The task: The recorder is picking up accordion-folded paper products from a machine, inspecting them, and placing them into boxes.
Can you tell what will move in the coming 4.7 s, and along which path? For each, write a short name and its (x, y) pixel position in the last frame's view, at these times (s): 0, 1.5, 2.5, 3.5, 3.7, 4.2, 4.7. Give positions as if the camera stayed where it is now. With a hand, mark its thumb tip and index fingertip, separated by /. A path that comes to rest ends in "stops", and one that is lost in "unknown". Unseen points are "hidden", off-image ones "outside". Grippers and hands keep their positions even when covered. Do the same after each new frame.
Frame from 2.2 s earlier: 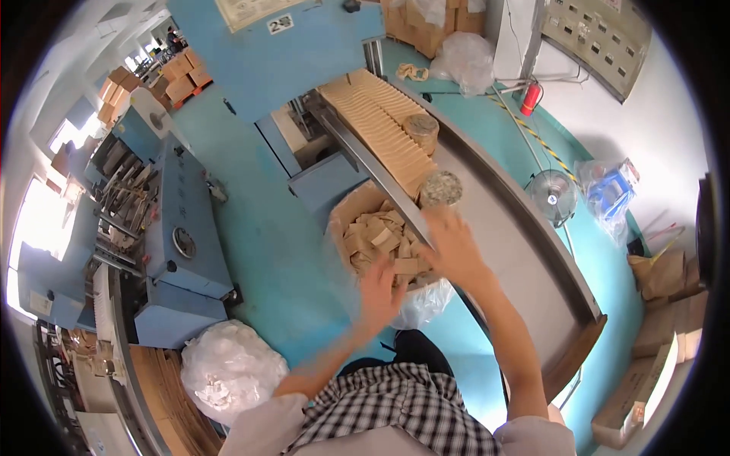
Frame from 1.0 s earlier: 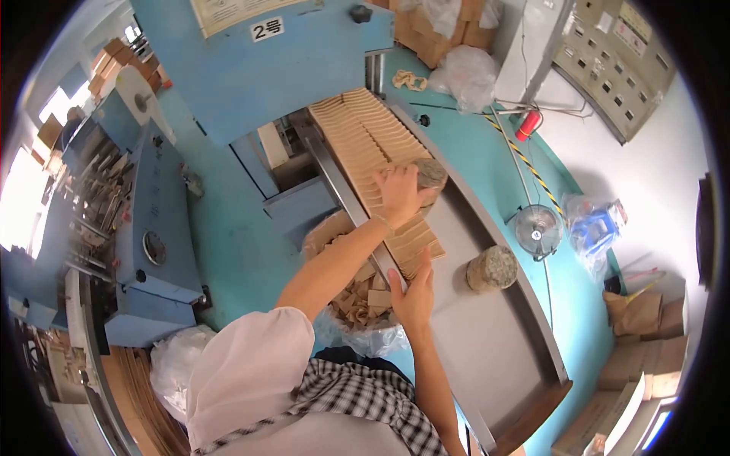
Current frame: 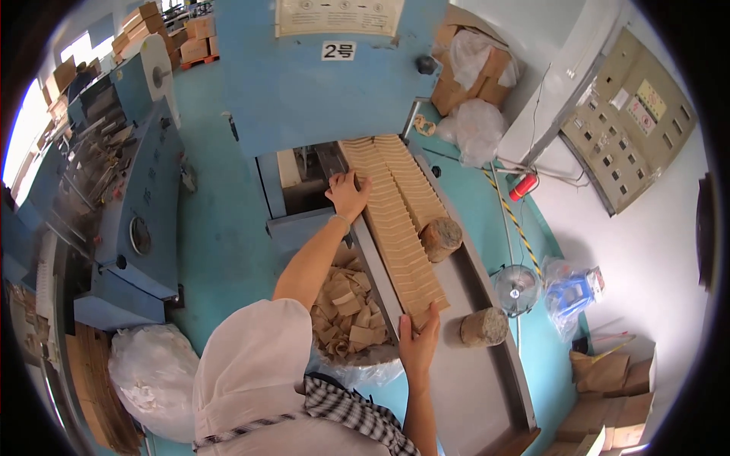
long stack of folded brown paper: (401, 253) (477, 406) (437, 384) (476, 447) outside hidden hidden
tape-wrapped cylindrical weight with gray top: (484, 327) (484, 327) (386, 228) (384, 210) (384, 210) (384, 210) hidden
left hand: (371, 181)/(353, 171) (443, 397)/(460, 363) (438, 402)/(455, 370) (441, 419)/(475, 394) (449, 418)/(481, 402) outside unknown
right hand: (405, 318)/(435, 303) (497, 380)/(518, 358) (368, 215)/(380, 197) outside/(492, 443) outside unknown

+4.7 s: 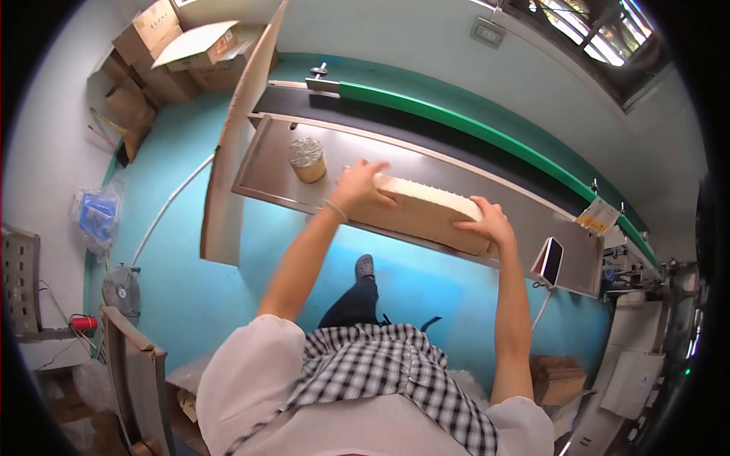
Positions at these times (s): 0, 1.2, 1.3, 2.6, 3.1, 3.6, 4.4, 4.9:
long stack of folded brown paper: (420, 212) (399, 175) (400, 174) (394, 169) (400, 168) (405, 177) (356, 165) (378, 167)
small bundle of brown paper: hidden (455, 219) (451, 220) (555, 208) (555, 208) (555, 208) hidden hidden
small bundle of brown paper: hidden hidden hidden (450, 214) (511, 187) stops
small bundle of brown paper: hidden hidden hidden hidden (488, 160) (536, 161) stops
small bundle of brown paper: hidden hidden hidden hidden hidden (485, 167) (496, 138) (496, 138)
left hand: (389, 208)/(387, 169) (467, 195)/(472, 172) (466, 193)/(469, 173) (454, 192)/(459, 170) (449, 189)/(459, 164) (432, 186)/(445, 166) (388, 170)/(398, 151) (384, 168)/(385, 154)
right hand: (457, 227)/(473, 201) (478, 184)/(467, 186) (476, 187)/(466, 190) (474, 182)/(473, 191) (467, 180)/(461, 183) (434, 166)/(440, 172) (407, 165)/(410, 169) (508, 217)/(501, 214)

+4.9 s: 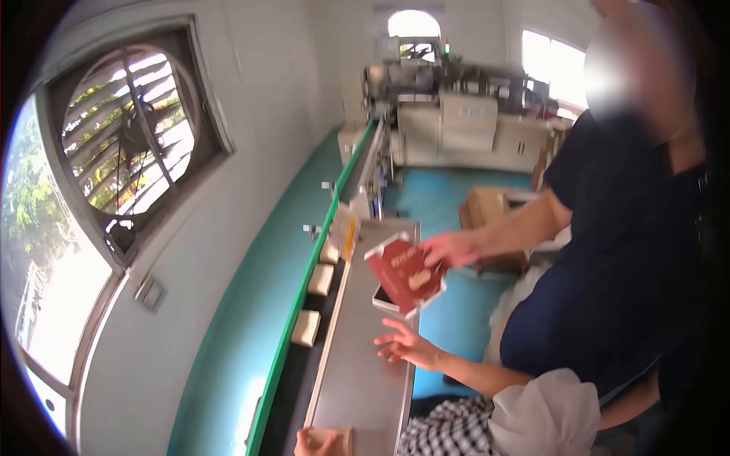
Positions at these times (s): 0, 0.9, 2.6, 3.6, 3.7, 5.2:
long stack of folded brown paper: (331, 442) (331, 445) outside (347, 443) (348, 444) (342, 450)
flat red printed carton: (405, 274) (365, 334) (538, 208) hidden hidden hidden
small bundle of brown paper: hidden hidden hidden (311, 367) (314, 367) (295, 269)
left hand: (333, 438)/(315, 434) (339, 433)/(312, 425) (316, 439)/(300, 430) (355, 399)/(325, 389) (355, 399)/(325, 390) (353, 406)/(320, 396)
right hand: (389, 322)/(381, 326) (393, 333)/(393, 333) (400, 315)/(397, 306) (345, 379)/(348, 380) (347, 379)/(349, 379) (339, 393)/(342, 395)

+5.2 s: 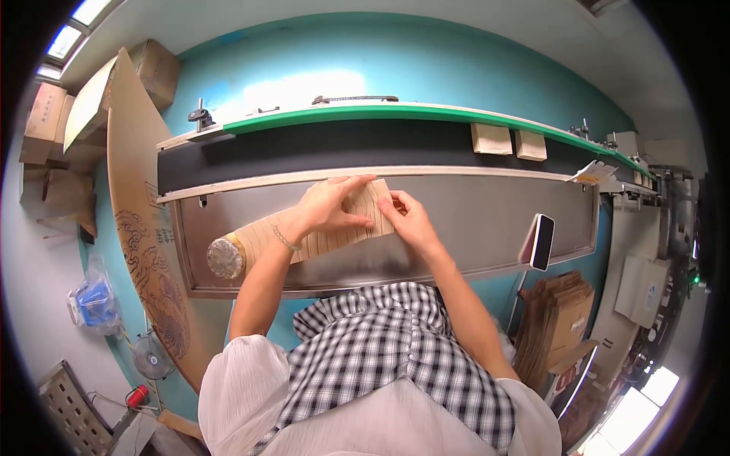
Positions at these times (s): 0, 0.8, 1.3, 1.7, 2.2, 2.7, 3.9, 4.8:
long stack of folded brown paper: (310, 228) (305, 227) (301, 232) (301, 227) (301, 227) (299, 229) (290, 238) (283, 237)
small bundle of brown paper: (383, 203) (502, 144) (502, 144) (502, 144) (502, 144) (502, 144) hidden hidden
small bundle of brown paper: hidden (370, 207) (396, 158) (463, 154) (463, 154) (463, 154) (463, 154) hidden
small bundle of brown paper: hidden hidden hidden (366, 201) (428, 135) (428, 135) (428, 135) hidden
small bundle of brown paper: hidden hidden hidden hidden (319, 222) (516, 167) stops
small bundle of brown paper: hidden hidden hidden hidden hidden hidden (353, 174) (441, 135)
left hand: (371, 225)/(371, 179) (360, 229)/(359, 180) (361, 228)/(354, 186) (351, 226)/(346, 182) (344, 231)/(340, 184) (342, 229)/(334, 188) (322, 235)/(315, 198) (312, 238)/(306, 200)
right hand: (382, 198)/(379, 197) (374, 202)/(374, 201) (403, 164)/(397, 166) (366, 204)/(366, 203) (352, 200)/(351, 196) (376, 175)/(376, 178) (360, 172)/(361, 174) (343, 192)/(343, 193)

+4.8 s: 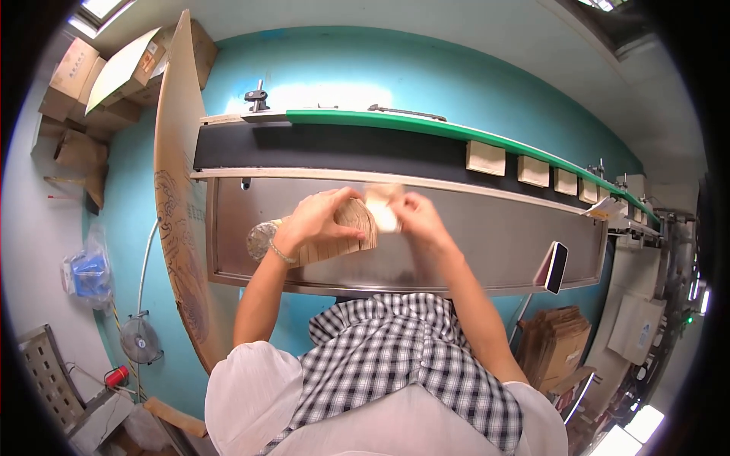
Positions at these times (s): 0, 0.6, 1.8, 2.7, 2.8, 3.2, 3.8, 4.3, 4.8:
long stack of folded brown paper: (328, 230) (319, 234) (318, 239) (369, 212) (391, 203) (412, 233) (389, 215) (397, 203) (379, 199)
small bundle of brown paper: (383, 206) (454, 152) (454, 152) hidden hidden hidden hidden hidden hidden
small bundle of brown paper: hidden (370, 218) (521, 172) hidden hidden hidden hidden hidden hidden
small bundle of brown paper: hidden hidden (365, 220) (575, 175) (575, 175) (575, 175) (575, 175) (575, 175) hidden
small bundle of brown paper: hidden hidden hidden hidden hidden hidden (423, 214) (456, 172) (466, 195)
left hand: (360, 236)/(357, 198) (349, 236)/(348, 196) (339, 237)/(338, 203) (374, 227)/(327, 235) (424, 228)/(356, 219) (434, 243)/(386, 210) (417, 227)/(359, 192) (416, 219)/(365, 188) (388, 218)/(352, 183)
right hand: (390, 197)/(387, 198) (371, 213)/(369, 210) (370, 211)/(370, 211) (396, 190)/(389, 187) (423, 199)/(421, 196) (478, 187)/(470, 187) (423, 210)/(416, 206) (410, 201)/(406, 201) (472, 188)/(480, 172)

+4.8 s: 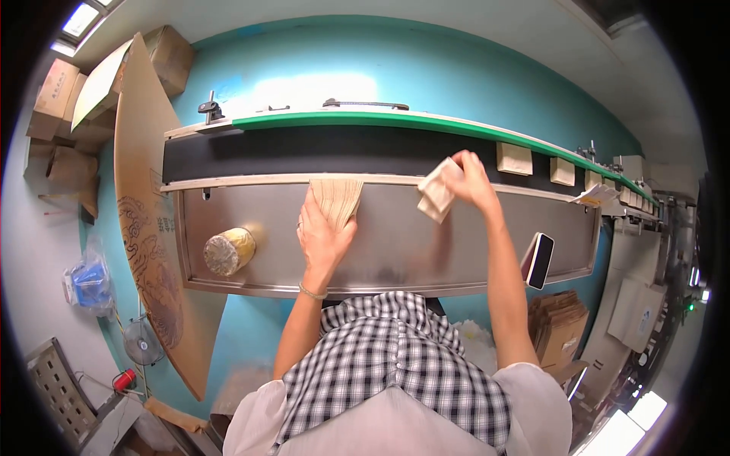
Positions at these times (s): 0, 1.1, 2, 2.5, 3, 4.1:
long stack of folded brown paper: (336, 201) (360, 199) (353, 202) (352, 137) stops
small bundle of brown paper: (439, 189) (439, 252) (439, 252) (433, 262) (402, 238) (393, 238)
small bundle of brown paper: hidden hidden (377, 203) (436, 147) stops
left hand: (349, 219)/(309, 186) (375, 212)/(340, 184) (357, 209)/(348, 187) (357, 180)/(354, 154) (389, 265)/(372, 200) (371, 239)/(383, 216)
right hand: (446, 181)/(455, 163) (399, 184)/(398, 185) (368, 199)/(372, 193) (434, 256)/(445, 230) (408, 253)/(418, 241) (409, 244)/(408, 237)

